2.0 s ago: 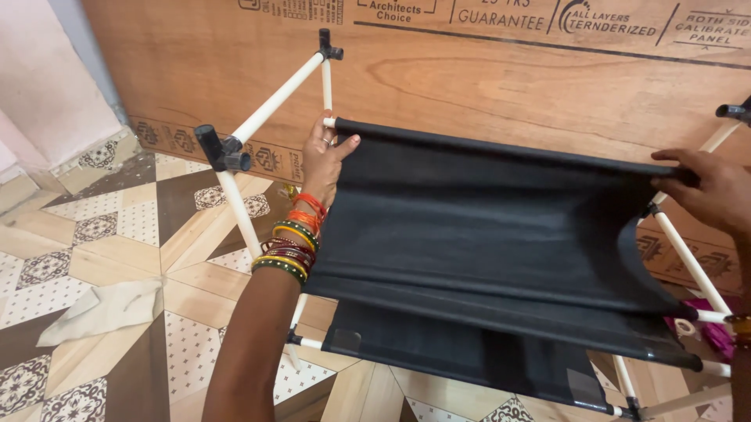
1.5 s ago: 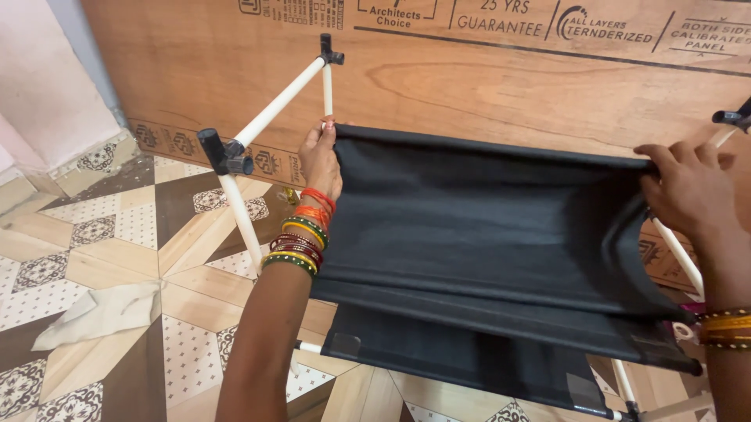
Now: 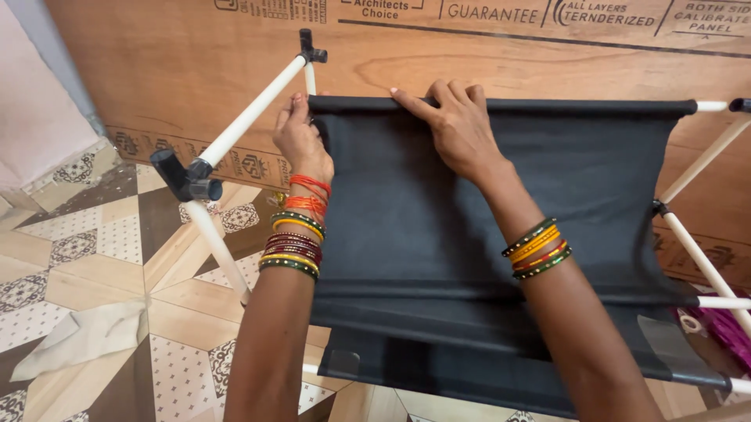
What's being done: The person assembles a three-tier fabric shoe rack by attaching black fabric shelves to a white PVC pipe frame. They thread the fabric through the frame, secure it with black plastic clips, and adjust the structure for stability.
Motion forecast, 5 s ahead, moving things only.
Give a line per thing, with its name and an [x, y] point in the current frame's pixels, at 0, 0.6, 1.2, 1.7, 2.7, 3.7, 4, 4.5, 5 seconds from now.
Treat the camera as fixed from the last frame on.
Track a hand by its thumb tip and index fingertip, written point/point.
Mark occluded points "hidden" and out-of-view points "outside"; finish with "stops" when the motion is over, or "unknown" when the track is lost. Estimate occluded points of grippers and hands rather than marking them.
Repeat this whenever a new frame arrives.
black fabric shelf with white rods: [493, 199] [494, 198] [497, 196] [496, 194] [494, 174] [496, 174] [496, 176] [523, 178] [492, 172]
white pipe shoe rack frame: [481, 322] [481, 322] [481, 322] [481, 322] [474, 293] [478, 296] [471, 300] [456, 297] [450, 300]
left hand: [297, 93]/[305, 93] [299, 89]/[307, 88] [302, 91]/[310, 87] [304, 86]/[315, 80] [308, 43]/[315, 42] [320, 53]/[317, 45] [318, 60]/[305, 65] [636, 113]/[624, 101] [721, 93]/[714, 101]
right hand: [432, 112]/[396, 91] [433, 110]/[398, 90] [435, 108]/[401, 90] [440, 103]/[407, 83] [462, 80]/[433, 57] [466, 67]/[436, 53] [463, 82]/[449, 40] outside outside

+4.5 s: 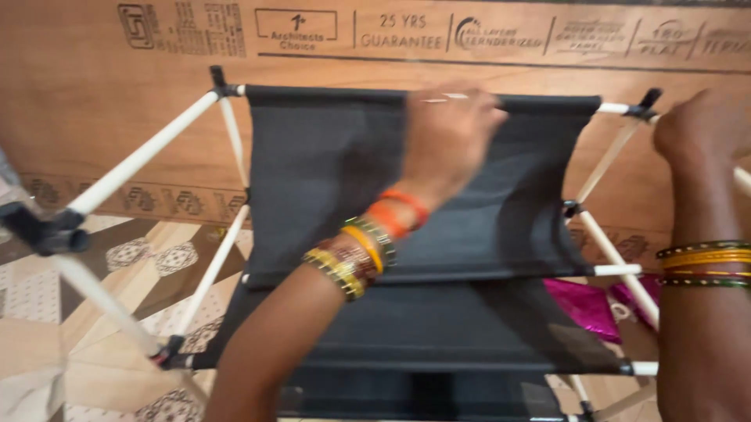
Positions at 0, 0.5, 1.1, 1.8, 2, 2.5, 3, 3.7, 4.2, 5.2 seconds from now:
black fabric shelf with white rods: [405, 188] [397, 185] [403, 175] [393, 169] [393, 169] [393, 169] [393, 169] [393, 169] [393, 169] [379, 168]
white pipe shoe rack frame: [399, 311] [391, 313] [385, 306] [393, 300] [377, 298] [381, 296] [374, 299] [375, 292] [354, 279] [354, 279]
left hand: [500, 121]/[489, 111] [585, 99]/[582, 106] [595, 127]/[616, 93] outside [741, 233]/outside outside [747, 208]/outside [749, 206]/outside [682, 210]/[748, 157] [219, 248]/[220, 238]
right hand: [671, 105]/[691, 111] [645, 98]/[658, 108] [626, 104]/[639, 110] outside outside outside outside outside [666, 237]/[672, 216] [428, 245]/[423, 219]

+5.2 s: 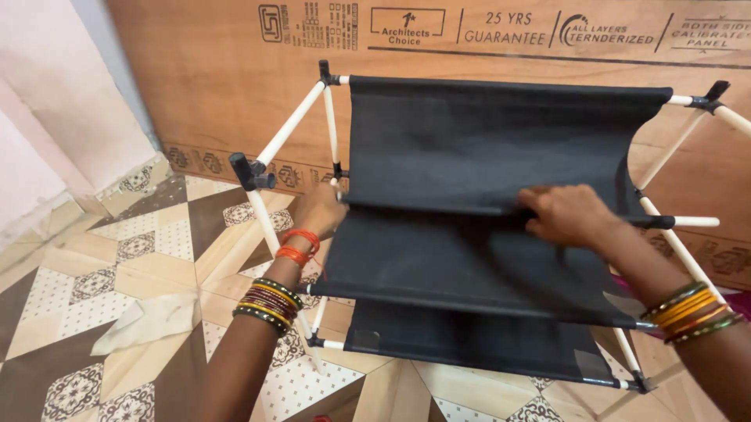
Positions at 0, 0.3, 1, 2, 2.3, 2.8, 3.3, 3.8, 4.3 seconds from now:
black fabric shelf with white rods: [490, 150] [498, 137] [502, 126] [507, 133] [504, 135] [505, 135] [496, 151] [483, 131] [476, 129]
white pipe shoe rack frame: [475, 252] [475, 252] [475, 252] [475, 252] [475, 252] [475, 252] [475, 252] [475, 252] [446, 238]
left hand: [341, 209]/[340, 201] [301, 153]/[318, 152] [318, 132]/[327, 128] [283, 134]/[311, 142] [287, 137]/[313, 145] [281, 141]/[311, 149] [292, 155]/[308, 150] [215, 172]/[194, 163] [242, 149]/[250, 140]
right hand: [531, 226]/[528, 202] [533, 202]/[526, 177] [530, 186]/[521, 166] [532, 203]/[523, 174] [537, 203]/[524, 172] [437, 212]/[424, 166] [344, 183]/[317, 142] [356, 170]/[307, 140] [333, 167]/[293, 142]

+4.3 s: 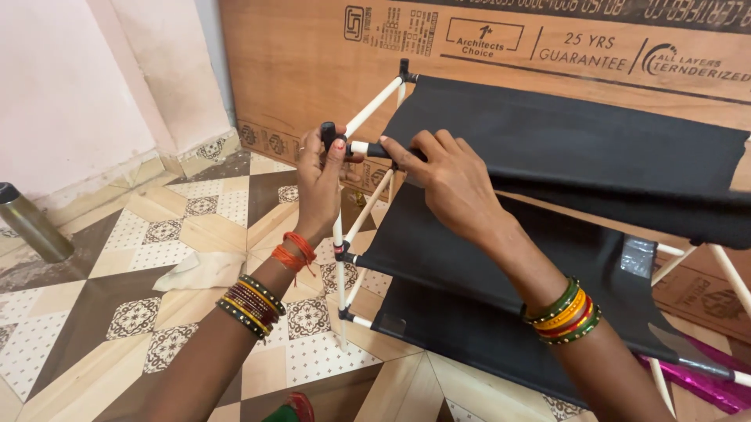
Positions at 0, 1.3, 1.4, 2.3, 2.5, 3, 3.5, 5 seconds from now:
black fabric shelf with white rods: [563, 152] [567, 150] [563, 150] [568, 153] [564, 149] [524, 139] stops
white pipe shoe rack frame: [510, 256] [514, 254] [510, 254] [528, 258] [528, 258] [507, 236] [496, 238] [479, 253]
left hand: [337, 140]/[343, 133] [354, 144]/[348, 137] [352, 145]/[347, 136] [455, 189]/[451, 149] [422, 172]/[414, 145] [361, 135]/[360, 111] [540, 226]/[535, 221] [650, 243]/[635, 232]
right hand: [417, 168]/[386, 140] [404, 171]/[383, 139] [400, 174]/[380, 135] unknown

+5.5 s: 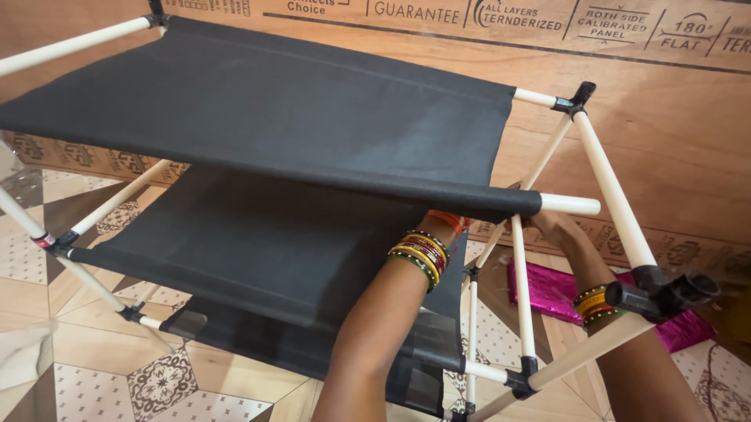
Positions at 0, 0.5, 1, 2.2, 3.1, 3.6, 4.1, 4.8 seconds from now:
black fabric shelf with white rods: [311, 115] [311, 115] [311, 115] [311, 115] [278, 109] [275, 116] [264, 118] [253, 114]
white pipe shoe rack frame: [311, 258] [310, 258] [312, 259] [304, 255] [272, 255] [269, 264] [264, 259] [259, 250]
left hand: [481, 198]/[470, 191] [478, 197]/[468, 191] [478, 197]/[467, 192] [479, 196]/[470, 193] [560, 232]/[545, 219] [537, 230]/[554, 217] [526, 242]/[537, 219] [500, 237]/[514, 234]
right hand: [510, 196]/[504, 203] [513, 198]/[507, 204] [508, 195]/[506, 206] [499, 210]/[496, 216] [701, 141]/[650, 137] [639, 290]/[595, 261] [602, 243]/[580, 227] [579, 227]/[562, 217]

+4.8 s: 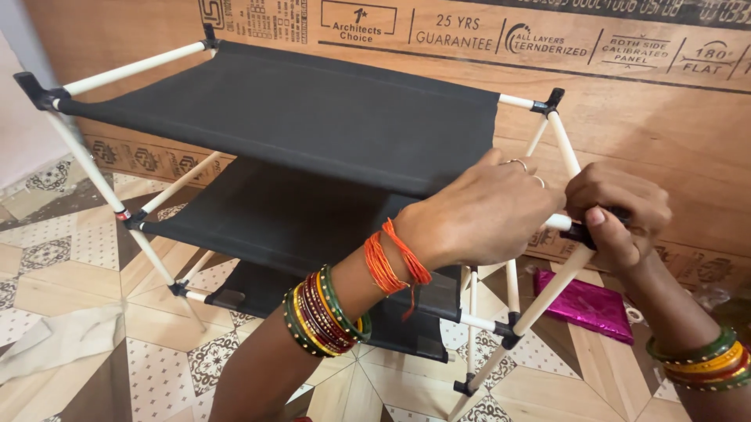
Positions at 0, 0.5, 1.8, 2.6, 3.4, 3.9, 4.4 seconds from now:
white pipe shoe rack frame: [323, 229] [319, 228] [320, 232] [317, 223] [340, 213] [342, 208] [347, 208]
left hand: [525, 219]/[537, 217] [524, 222]/[536, 226] [525, 231]/[503, 212] [518, 201]/[504, 147] [125, 109]/[120, 108] [68, 104]/[108, 106] outside/[108, 84]
right hand: [591, 206]/[578, 203] [584, 200]/[565, 213] [668, 218]/[580, 211] [596, 183]/[575, 175] [581, 151]/[572, 154] [602, 149]/[584, 153] [620, 128]/[591, 136]

